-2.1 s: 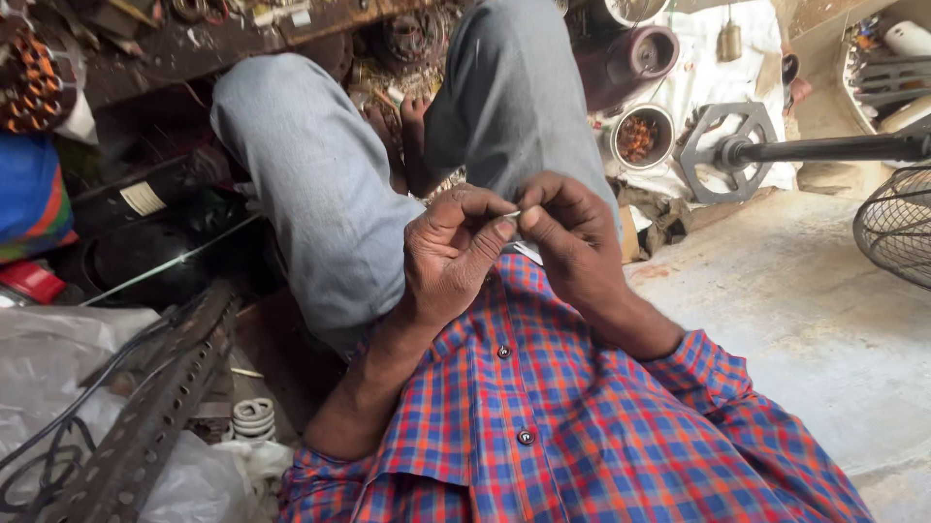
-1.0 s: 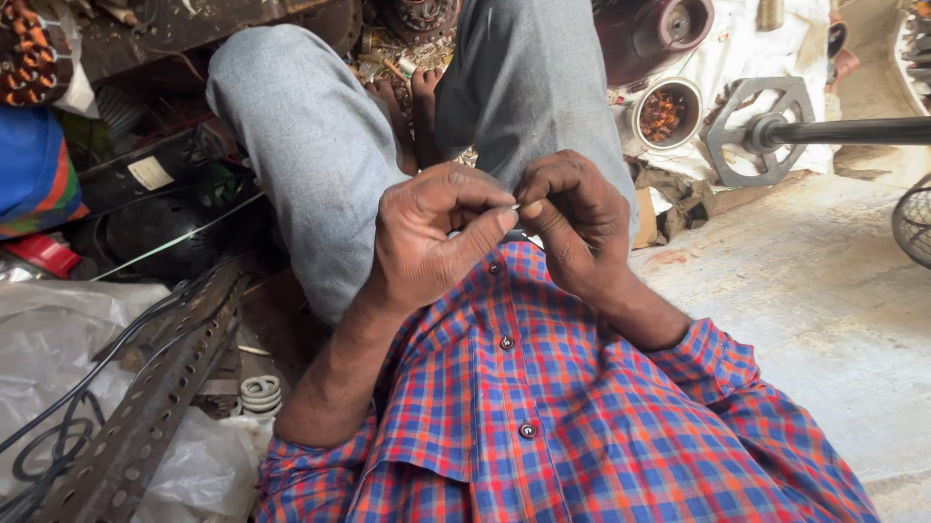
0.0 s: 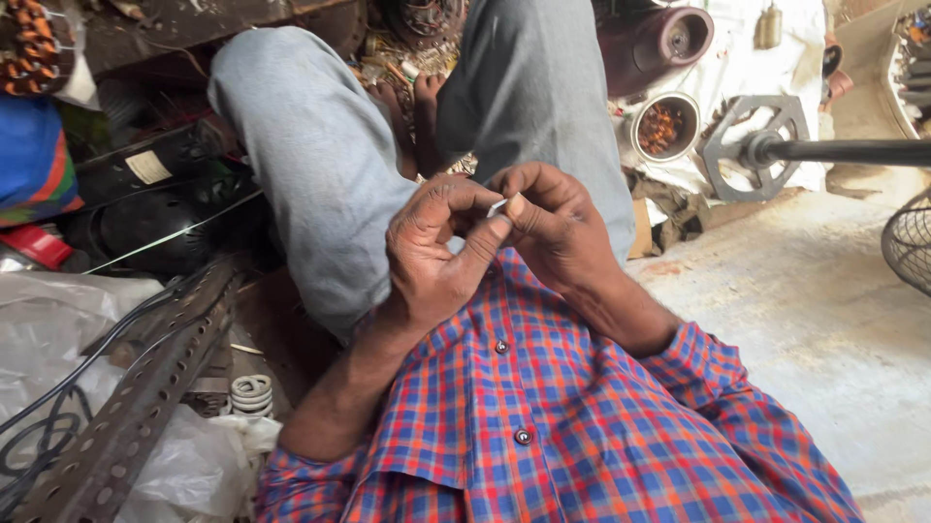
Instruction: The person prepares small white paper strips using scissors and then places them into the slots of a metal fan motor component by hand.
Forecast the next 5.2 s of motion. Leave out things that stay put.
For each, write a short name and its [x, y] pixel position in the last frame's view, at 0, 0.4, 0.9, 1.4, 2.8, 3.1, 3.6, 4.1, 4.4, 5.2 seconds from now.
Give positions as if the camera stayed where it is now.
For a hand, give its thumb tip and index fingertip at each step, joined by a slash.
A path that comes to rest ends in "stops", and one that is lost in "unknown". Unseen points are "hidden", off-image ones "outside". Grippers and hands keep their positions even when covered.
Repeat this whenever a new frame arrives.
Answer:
round slotted metal fan stator: hidden hidden hidden hidden outside outside outside outside outside [559, 90]
small white paper strip: [498, 208] [490, 206] hidden hidden [541, 314] [505, 212] [523, 139] [506, 57] outside [590, 86]
left hand: [506, 214]/[499, 205] [480, 212]/[483, 207] [529, 433]/[550, 434] outside [527, 430]/[541, 410] [498, 220]/[492, 210] [505, 176]/[515, 134] [500, 77]/[500, 44] outside [586, 79]/[589, 61]
right hand: [515, 205]/[511, 195] [515, 210]/[506, 202] [551, 290]/[541, 270] outside [571, 366]/[560, 351] [522, 221]/[524, 207] [538, 143]/[538, 134] [514, 75]/[522, 56] outside [583, 123]/[588, 99]

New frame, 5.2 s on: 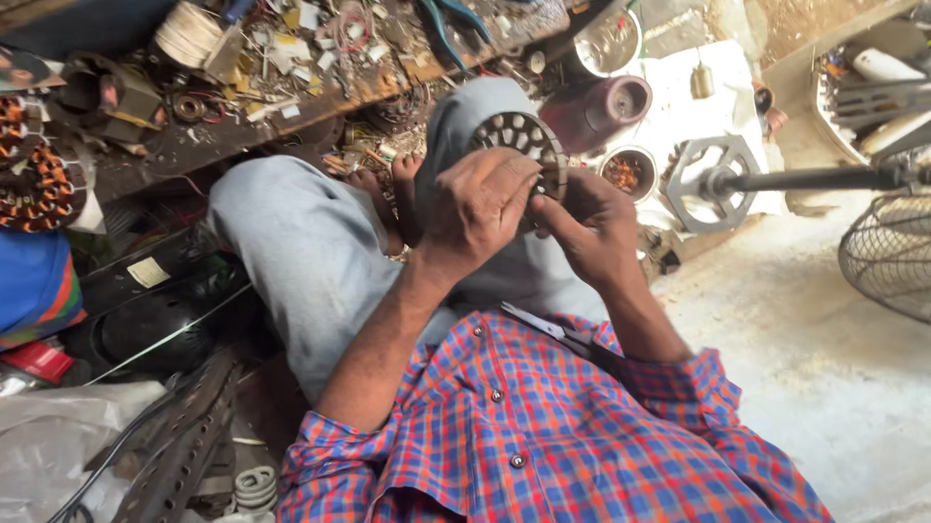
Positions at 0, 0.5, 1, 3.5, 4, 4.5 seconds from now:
round slotted metal fan stator: [521, 153] [513, 159] [517, 157] [519, 182] [521, 177] [513, 179]
left hand: [534, 174]/[533, 160] [538, 196]/[538, 174] [524, 207]/[543, 174] unknown
right hand: [540, 201]/[543, 177] [550, 222]/[547, 183] [557, 222]/[559, 166] [582, 209]/[572, 175] [583, 207]/[574, 173] [594, 216]/[609, 168]

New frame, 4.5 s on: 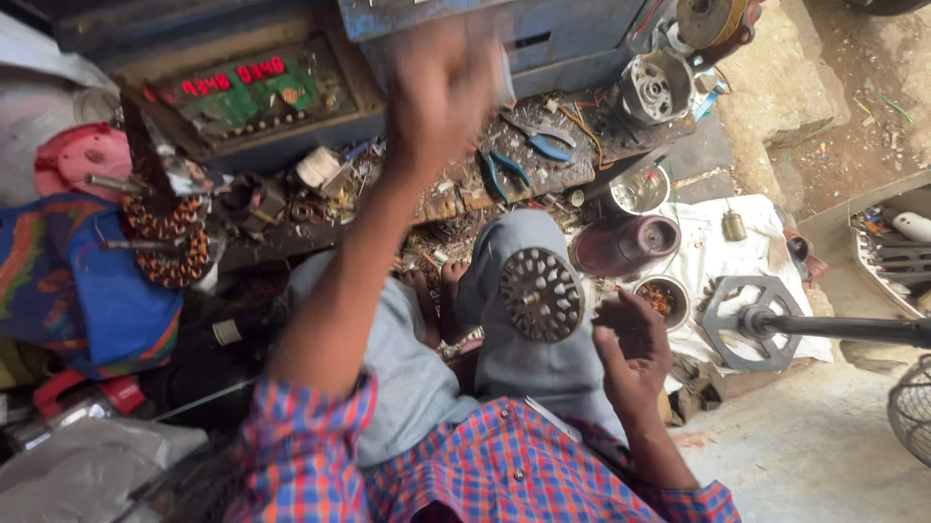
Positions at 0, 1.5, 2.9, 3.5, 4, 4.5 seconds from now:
metal scissors with dark handles: [564, 429] [564, 429] [544, 406] [515, 403] stops
small white paper strip: hidden [488, 402] [466, 376] [489, 360] [495, 358] [494, 367]
right hand: [602, 332]/[616, 294] [505, 398]/[499, 389] [570, 461]/[551, 396] [524, 470]/[501, 405] stops

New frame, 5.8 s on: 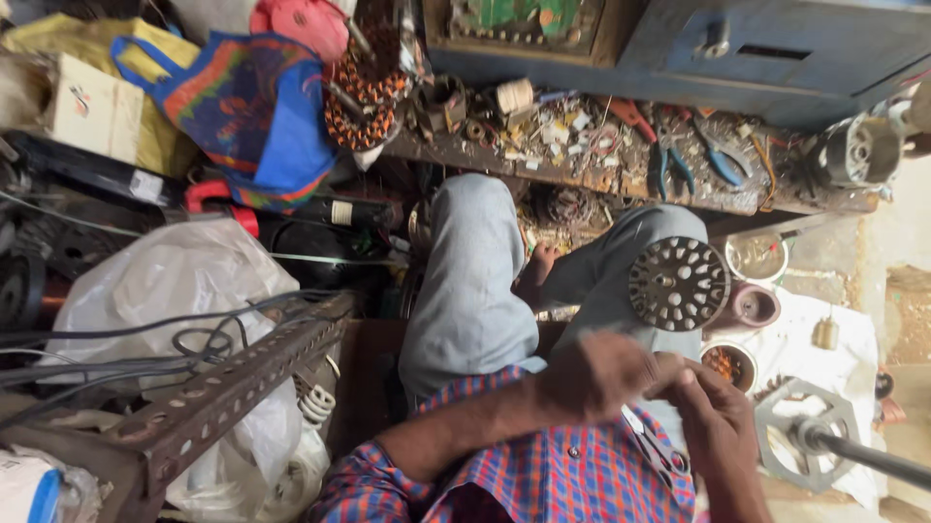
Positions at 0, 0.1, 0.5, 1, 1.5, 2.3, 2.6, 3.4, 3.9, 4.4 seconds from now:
small white paper strip: hidden hidden [650, 367] [654, 378] [658, 390] [662, 383] [659, 384] hidden hidden hidden
left hand: [647, 378]/[669, 354] [654, 393]/[682, 370] [646, 370]/[639, 360] [646, 378]/[648, 375] [655, 389]/[656, 386] [671, 391]/[664, 382] [664, 388]/[661, 382] outside outside outside
right hand: [669, 383]/[657, 368] [681, 366]/[665, 348] [651, 377]/[656, 359] [660, 384]/[656, 377] [672, 395]/[671, 387] [671, 390]/[675, 386] [669, 393]/[674, 388] outside outside outside

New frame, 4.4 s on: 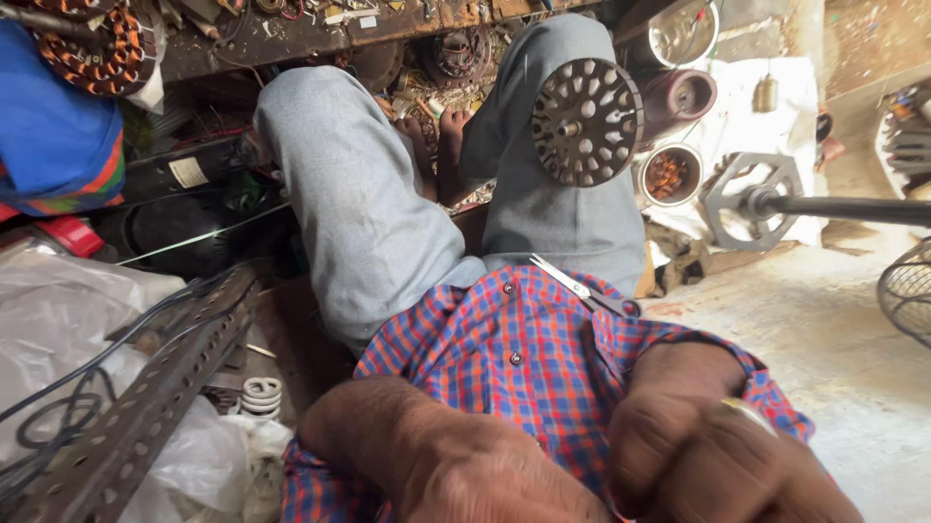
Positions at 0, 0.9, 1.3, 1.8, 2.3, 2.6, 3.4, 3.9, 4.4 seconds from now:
round slotted metal fan stator: [586, 122] [586, 122] [586, 122] [586, 122] [618, 109] [604, 125] [602, 121] [600, 129] [588, 134]
small white paper strip: hidden [557, 238] [573, 234] [578, 227] [608, 143] hidden hidden [609, 135] hidden
left hand: [538, 521]/outside [552, 244]/[548, 234] [560, 261]/[572, 239] [570, 241]/[577, 214] [599, 147]/[600, 134] [613, 135]/[616, 122] [595, 137]/[600, 124] [586, 143]/[599, 129] [579, 169]/[605, 135]
right hand: outside [567, 246]/[575, 229] [591, 234]/[593, 226] [588, 234]/[591, 232] [602, 161]/[620, 140] [612, 161]/[619, 134] [608, 172]/[615, 132] [610, 178]/[624, 133] [608, 180]/[625, 141]

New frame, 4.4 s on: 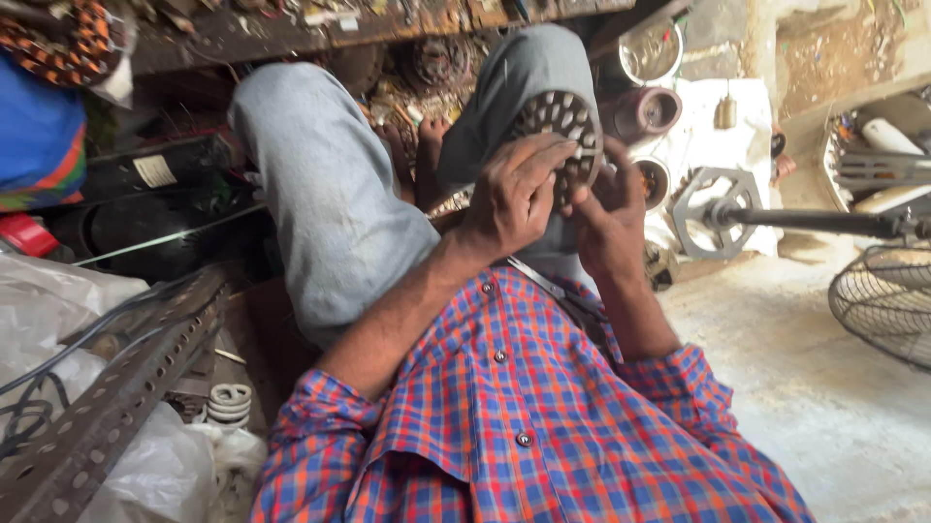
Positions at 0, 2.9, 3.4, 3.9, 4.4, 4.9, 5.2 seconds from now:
round slotted metal fan stator: [557, 142] [553, 122] stops

